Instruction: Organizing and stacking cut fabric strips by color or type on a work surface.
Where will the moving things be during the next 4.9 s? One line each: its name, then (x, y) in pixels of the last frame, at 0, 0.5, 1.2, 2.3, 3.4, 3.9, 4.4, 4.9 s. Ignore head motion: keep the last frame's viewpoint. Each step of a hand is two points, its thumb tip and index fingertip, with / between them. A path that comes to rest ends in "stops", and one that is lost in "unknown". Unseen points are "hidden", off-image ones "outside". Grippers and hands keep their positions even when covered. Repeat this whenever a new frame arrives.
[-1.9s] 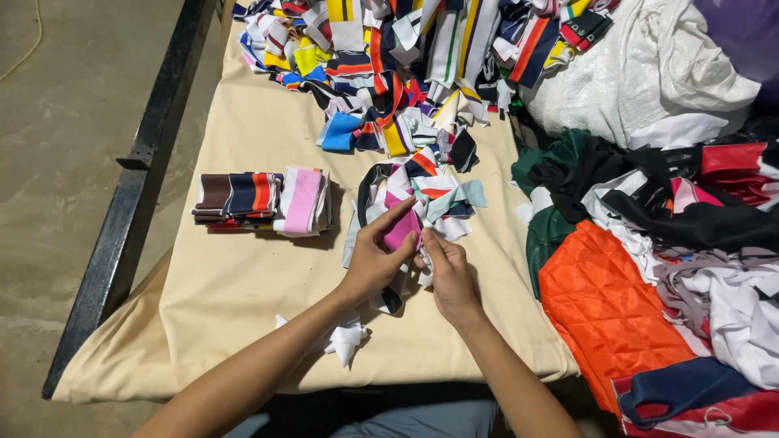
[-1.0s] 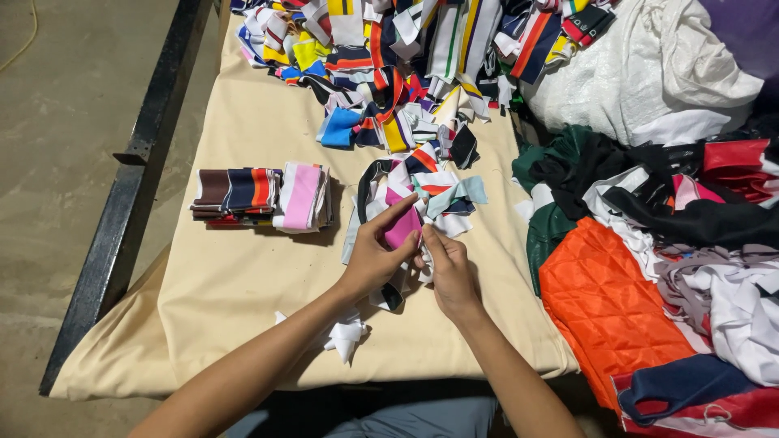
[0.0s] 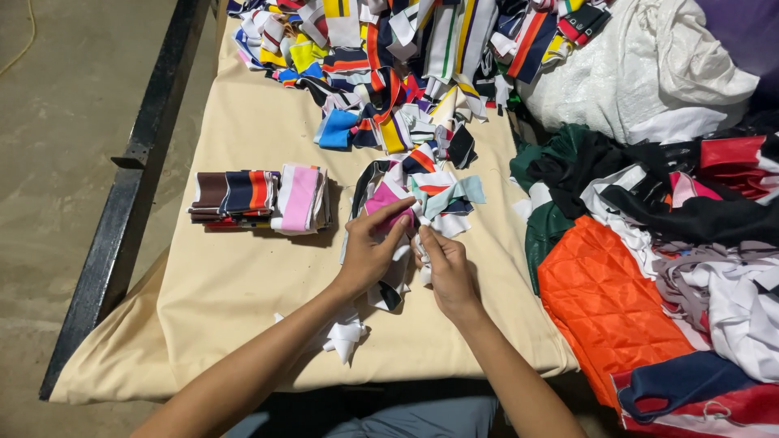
pink and white fabric strip: (389, 212) (396, 223) (398, 222) (398, 222) (399, 223) stops
left hand: (408, 217)/(414, 194) (416, 226)/(408, 187) (417, 229)/(408, 190) (418, 229)/(409, 189) (420, 233)/(410, 191) (421, 235)/(412, 192) (423, 239)/(414, 192) (425, 240)/(416, 192)
right hand: (422, 224)/(416, 253) (420, 225)/(415, 253) (421, 222)/(417, 250) (418, 219)/(410, 245) (421, 223)/(408, 244) (419, 220)/(404, 240) (424, 222)/(408, 241) (427, 223)/(412, 243)

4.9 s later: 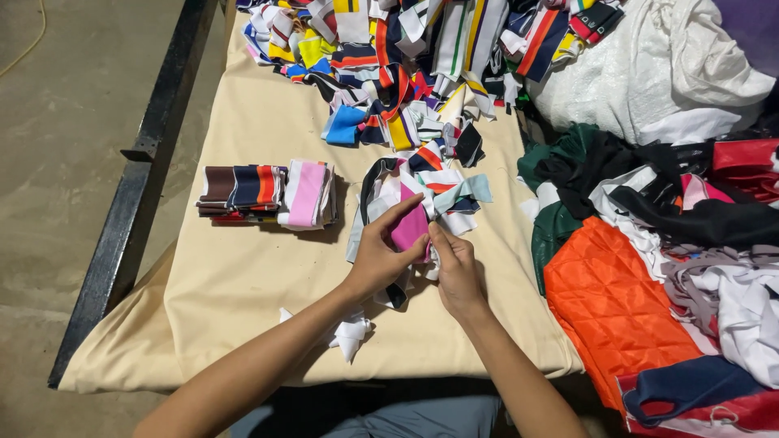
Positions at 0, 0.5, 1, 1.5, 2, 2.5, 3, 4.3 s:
pink and white fabric strip: (410, 224) (405, 224) (405, 220) (403, 221) (392, 215) (403, 215) (403, 223) (397, 216)
small thread snips: hidden hidden (452, 218) (450, 224) (455, 194) (436, 210) (435, 208) (452, 197)
left hand: (430, 240)/(422, 192) (416, 222)/(416, 191) (424, 229)/(422, 209) (415, 217)/(415, 189) (404, 209)/(399, 183) (403, 211)/(411, 189) (413, 217)/(407, 180) (410, 213)/(408, 190)
right hand: (432, 223)/(416, 243) (426, 216)/(417, 242) (438, 219)/(430, 218) (431, 221)/(430, 227) (439, 193)/(435, 203) (414, 209)/(423, 228) (415, 211)/(419, 226) (434, 200)/(430, 193)

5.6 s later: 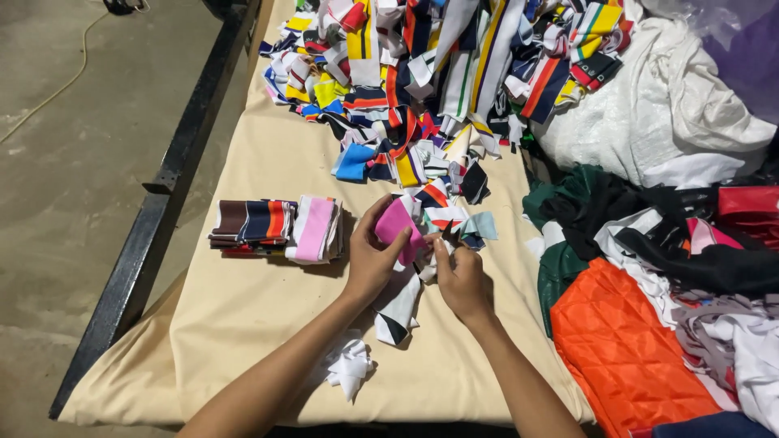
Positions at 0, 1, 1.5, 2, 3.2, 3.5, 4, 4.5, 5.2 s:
pink and white fabric strip: (397, 227) (409, 238) (404, 236) stops
small thread snips: (448, 240) (454, 239) (452, 241) (451, 244) (429, 241) stops
left hand: (409, 227)/(386, 192) (422, 241)/(412, 206) (419, 237)/(405, 214) (411, 230)/(403, 217) (419, 233)/(416, 210) (421, 237)/(416, 212) stops
right hand: (433, 236)/(431, 259) (427, 240)/(426, 236) (426, 241)/(425, 237) (421, 245)/(423, 243) (431, 243)/(423, 227) stops

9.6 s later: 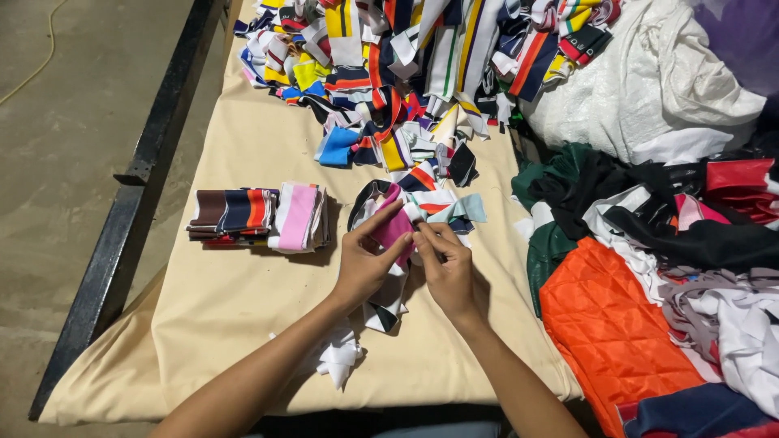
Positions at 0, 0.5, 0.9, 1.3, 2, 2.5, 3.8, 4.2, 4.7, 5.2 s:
right hand: (416, 236)/(414, 221) (416, 237)/(414, 220) (416, 236)/(413, 220) (418, 235)/(413, 222) (420, 235)/(410, 234) (420, 235)/(409, 236) (421, 234)/(410, 235) (418, 236)/(414, 223) (420, 236)/(409, 232) (420, 237)/(409, 242)

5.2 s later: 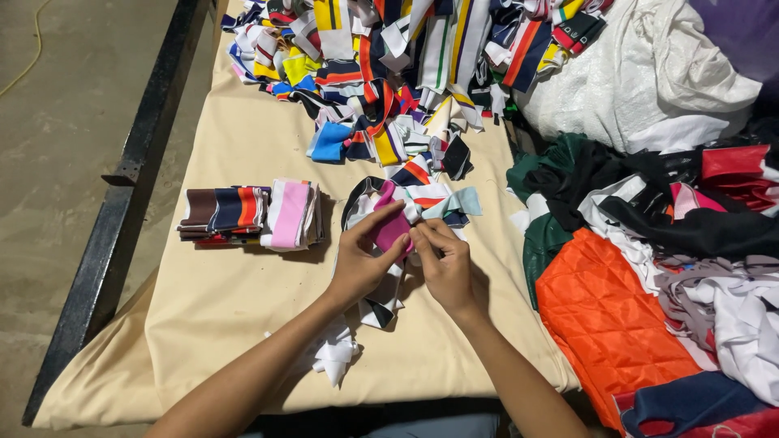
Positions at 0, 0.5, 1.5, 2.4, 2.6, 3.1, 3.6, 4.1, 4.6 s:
left hand: (411, 239)/(401, 198) (414, 241)/(403, 198) (417, 245)/(404, 198) (416, 250)/(403, 196) stops
right hand: (413, 231)/(402, 237) (414, 230)/(407, 246) (416, 227)/(414, 255) (415, 228)/(413, 256) (416, 228)/(416, 258) (418, 226)/(408, 240) (414, 224)/(403, 235) stops

